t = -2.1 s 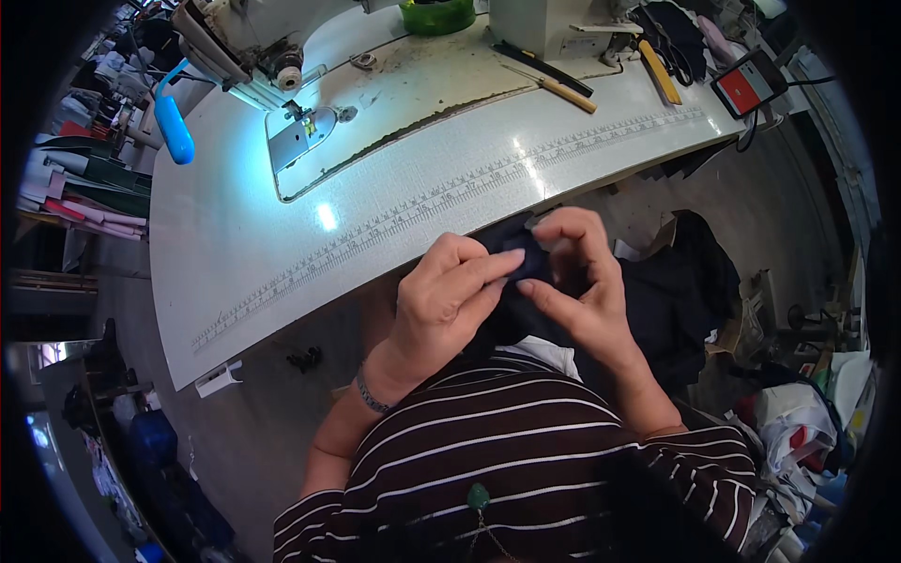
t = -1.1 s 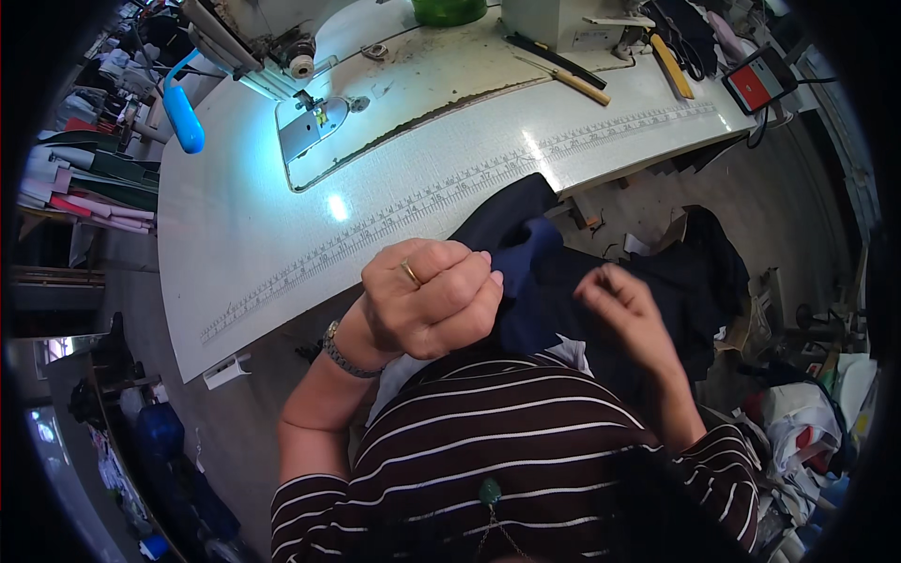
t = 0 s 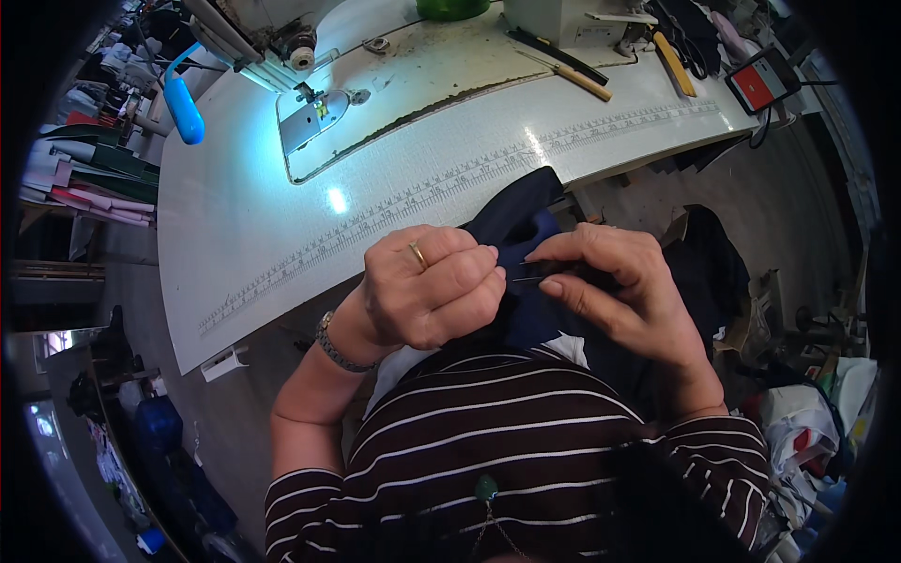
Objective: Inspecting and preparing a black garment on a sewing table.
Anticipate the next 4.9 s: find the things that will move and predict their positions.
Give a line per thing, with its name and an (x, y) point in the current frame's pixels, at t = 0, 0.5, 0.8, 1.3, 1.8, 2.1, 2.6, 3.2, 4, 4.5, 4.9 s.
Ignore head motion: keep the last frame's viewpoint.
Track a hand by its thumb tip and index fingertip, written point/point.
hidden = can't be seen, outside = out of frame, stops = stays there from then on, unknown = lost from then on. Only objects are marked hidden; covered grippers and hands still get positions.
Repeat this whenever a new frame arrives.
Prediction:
black garment with navy cuff: (518, 260) (518, 259) (519, 258) (523, 263) (525, 273) (517, 272) (522, 258) (531, 247) (527, 268) (527, 281) (535, 270)
small black thread snips: (552, 272) (552, 270) (553, 269) (551, 265) (612, 266) (568, 310) (607, 282) (558, 280) (588, 259) (576, 278) (633, 225)
left hand: (488, 274)/(496, 276) (488, 274)/(493, 274) (492, 268)/(492, 273) (501, 271)/(499, 280) (496, 277)/(496, 282) (497, 277)/(494, 278) (508, 295)/(514, 282) (507, 252)/(509, 243) (523, 249)/(518, 210) (530, 253)/(503, 197) (520, 255)/(499, 205)
right hand: (551, 286)/(544, 258) (553, 284)/(546, 260) (552, 284)/(545, 260) (547, 284)/(543, 261) (563, 269)/(544, 248) (540, 286)/(539, 276) (551, 293)/(558, 291) (520, 280)/(536, 260) (540, 259)/(555, 253) (537, 261)/(542, 239) (608, 217)/(599, 236)

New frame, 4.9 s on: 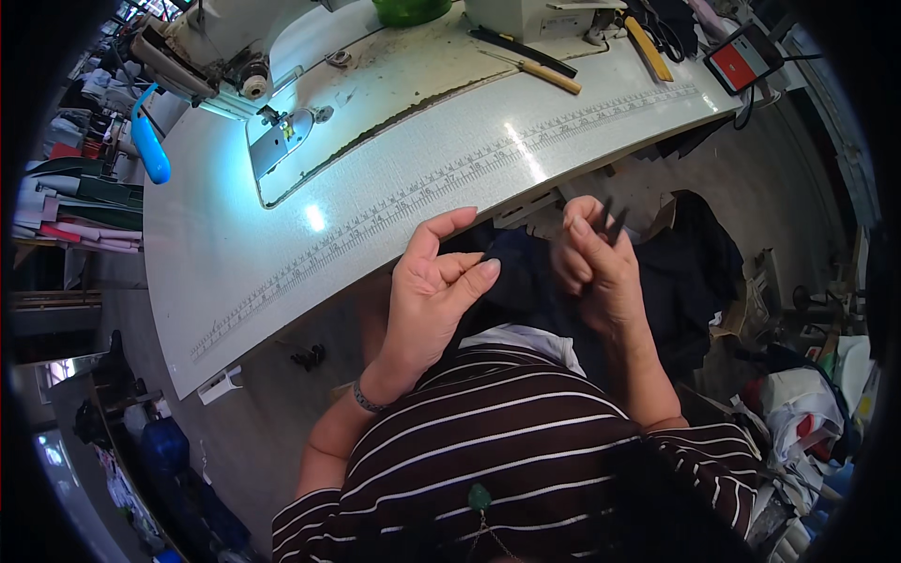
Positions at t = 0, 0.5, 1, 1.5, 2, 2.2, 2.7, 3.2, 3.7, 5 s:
black garment with navy cuff: (510, 279) (498, 281) (493, 276) (490, 284) (491, 286) (497, 288) (491, 282) (516, 305) (523, 275) (532, 270)
small black thread snips: (610, 225) (569, 278) (570, 293) (552, 261) (558, 270) (549, 269) (572, 279) hidden hidden hidden
left hand: (492, 265)/(469, 213) (503, 277)/(485, 226) (469, 253)/(470, 238) (489, 266)/(478, 228) (482, 259)/(464, 211) (487, 262)/(467, 210) (471, 255)/(447, 207) (525, 274)/(518, 210) (471, 282)/(475, 281) (486, 285)/(478, 283)
right hand: (582, 219)/(574, 239) (526, 276)/(519, 262) (531, 289)/(530, 285) (511, 256)/(508, 249) (514, 256)/(511, 243) (515, 255)/(518, 247) (529, 269)/(535, 268) (544, 282)/(524, 251) (558, 366)/(542, 341) (578, 269)/(598, 248)

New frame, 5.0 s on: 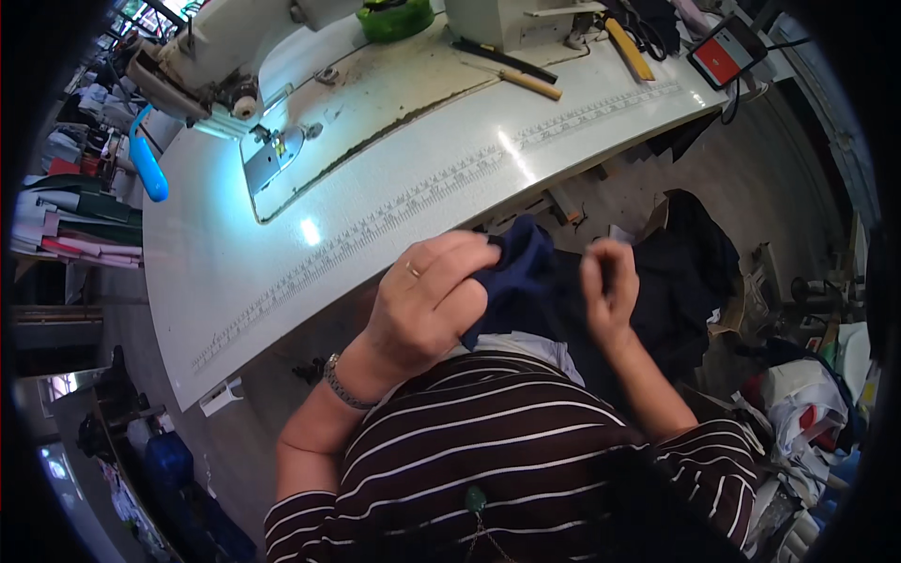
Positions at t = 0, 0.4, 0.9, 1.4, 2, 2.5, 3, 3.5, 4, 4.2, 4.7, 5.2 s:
black garment with navy cuff: (518, 284) (533, 281) (541, 282) (517, 273) (504, 269) (498, 279) (497, 279) (496, 282) (484, 296) (506, 302) (519, 303) (498, 304)
small black thread snips: hidden hidden hidden hidden hidden (587, 257) (579, 249) (574, 289) (578, 328) (579, 344) (580, 386) (567, 315)
left hand: (475, 300)/(466, 299) (501, 280)/(533, 224) (521, 276)/(548, 270) (481, 259)/(508, 247) (485, 245)/(523, 246) (456, 241)/(488, 232) (465, 247)/(501, 241) (461, 244)/(501, 239) (440, 256)/(478, 255) (489, 258)/(515, 255) (469, 309)/(471, 309) (481, 304)/(474, 303)
right hand: (568, 281)/(586, 259) (565, 280)/(567, 257) (600, 228)/(603, 217) (568, 251)/(575, 265) (535, 256)/(535, 236) (544, 253)/(544, 233) (547, 230)/(550, 226) (538, 267)/(541, 254) (579, 249)/(581, 250) (542, 229)/(515, 211) (566, 392)/(546, 369) (538, 309)/(525, 287)

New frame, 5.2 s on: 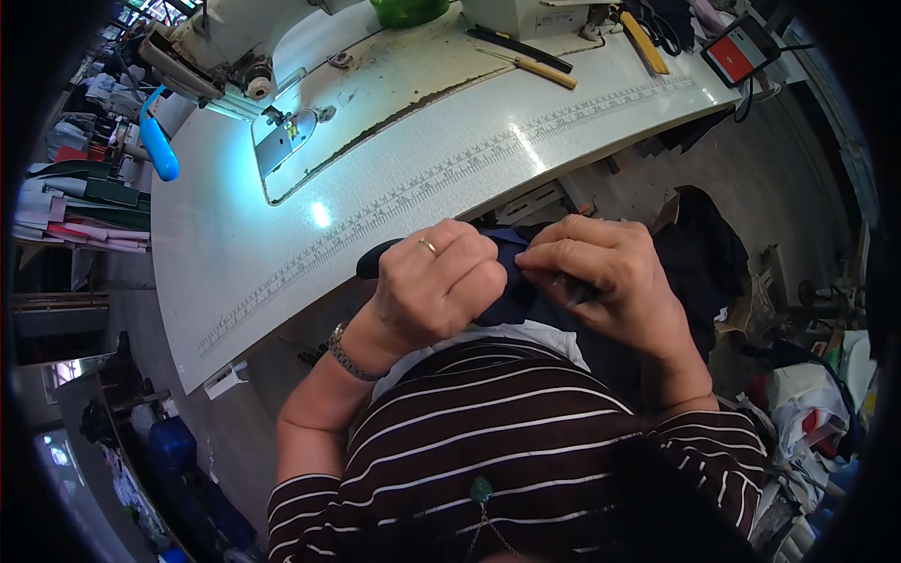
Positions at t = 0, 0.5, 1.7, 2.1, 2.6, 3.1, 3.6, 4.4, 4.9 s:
black garment with navy cuff: (507, 279) (516, 279) (510, 270) (501, 270) (483, 264) (483, 254) (485, 252) (474, 275) (476, 259)
small black thread snips: (577, 291) (621, 241) hidden (602, 244) (577, 258) (587, 247) (577, 286) (595, 240) (606, 209)
left hand: (490, 278)/(483, 277) (489, 283)/(477, 287) (487, 242)/(506, 227) (503, 261)/(506, 228) (499, 259)/(500, 230) (497, 260)/(499, 230) (498, 255)/(498, 225) (462, 260)/(472, 226) (477, 262)/(489, 237)
right hand: (548, 285)/(535, 261) (569, 255)/(565, 248) (597, 245)/(593, 247) (561, 244)/(562, 247) (537, 253)/(541, 233) (545, 242)/(542, 229) (537, 255)/(533, 241) (576, 214)/(579, 218) (542, 225)/(533, 184)

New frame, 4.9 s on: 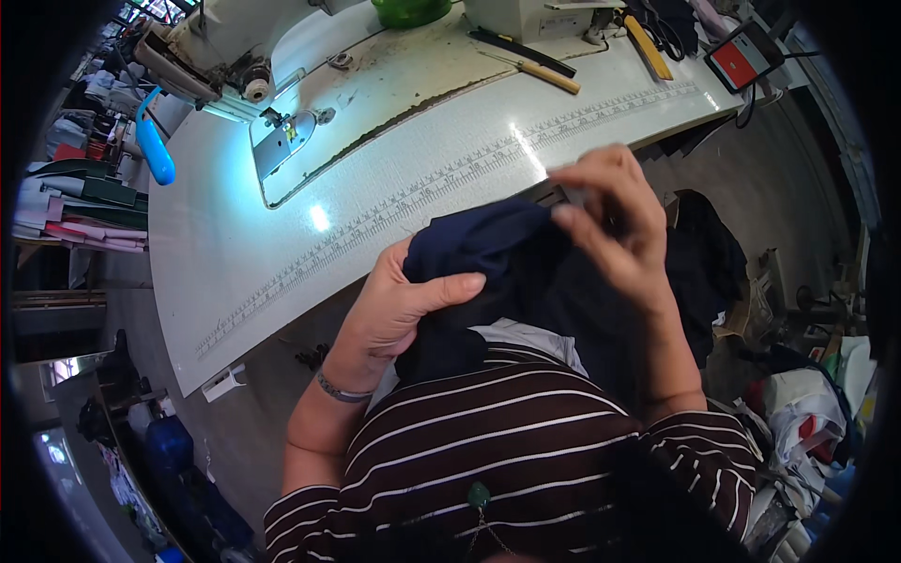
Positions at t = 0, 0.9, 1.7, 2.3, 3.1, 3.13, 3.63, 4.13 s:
black garment with navy cuff: (479, 267) (521, 283) (546, 307) (366, 307) (516, 215) (511, 206) (308, 187) (345, 200)
small black thread snips: (611, 220) (631, 260) (630, 209) (623, 147) hidden hidden hidden hidden
left hand: (480, 271)/(491, 244) (513, 300)/(518, 295) (472, 290)/(489, 275) (341, 265)/(313, 227) (327, 309)/(323, 279) (337, 331)/(336, 296) (139, 236)/(123, 213) (225, 280)/(216, 233)
right hand: (546, 234)/(538, 192) (584, 306)/(560, 223) (659, 348)/(656, 302) (499, 195)/(501, 97) unknown

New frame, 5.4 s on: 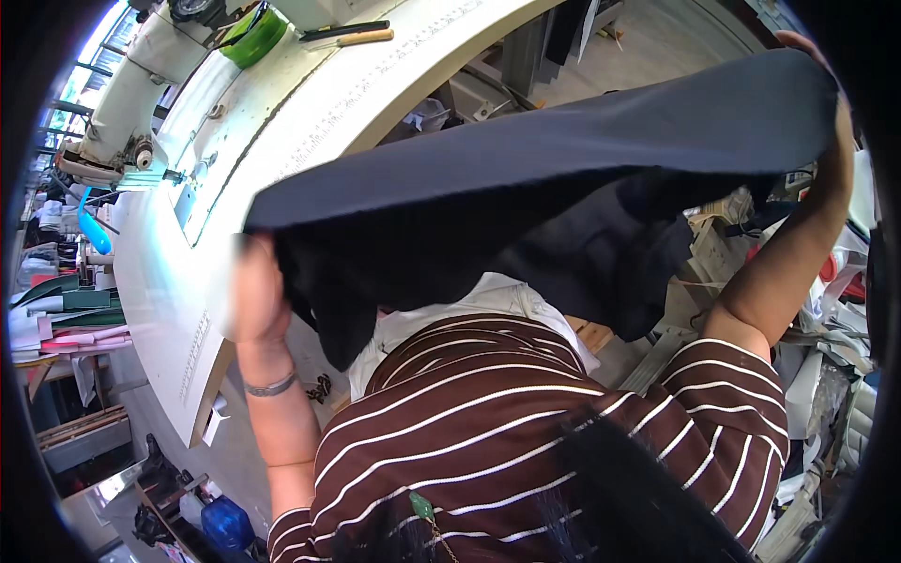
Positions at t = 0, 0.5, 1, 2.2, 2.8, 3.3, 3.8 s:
black garment with navy cuff: (521, 183) (480, 133) (539, 213) (529, 207) (476, 140) (394, 152) (457, 183)
stack of black garments: (605, 260) (605, 260) (605, 260) (605, 260) (472, 198) (480, 219) (489, 241)
left hand: (260, 221)/(278, 202) (249, 155)/(260, 92) (440, 286)/(457, 252) (440, 227)/(446, 213) (503, 229)/(428, 154) (469, 202)/(430, 174) (392, 188)/(398, 159)

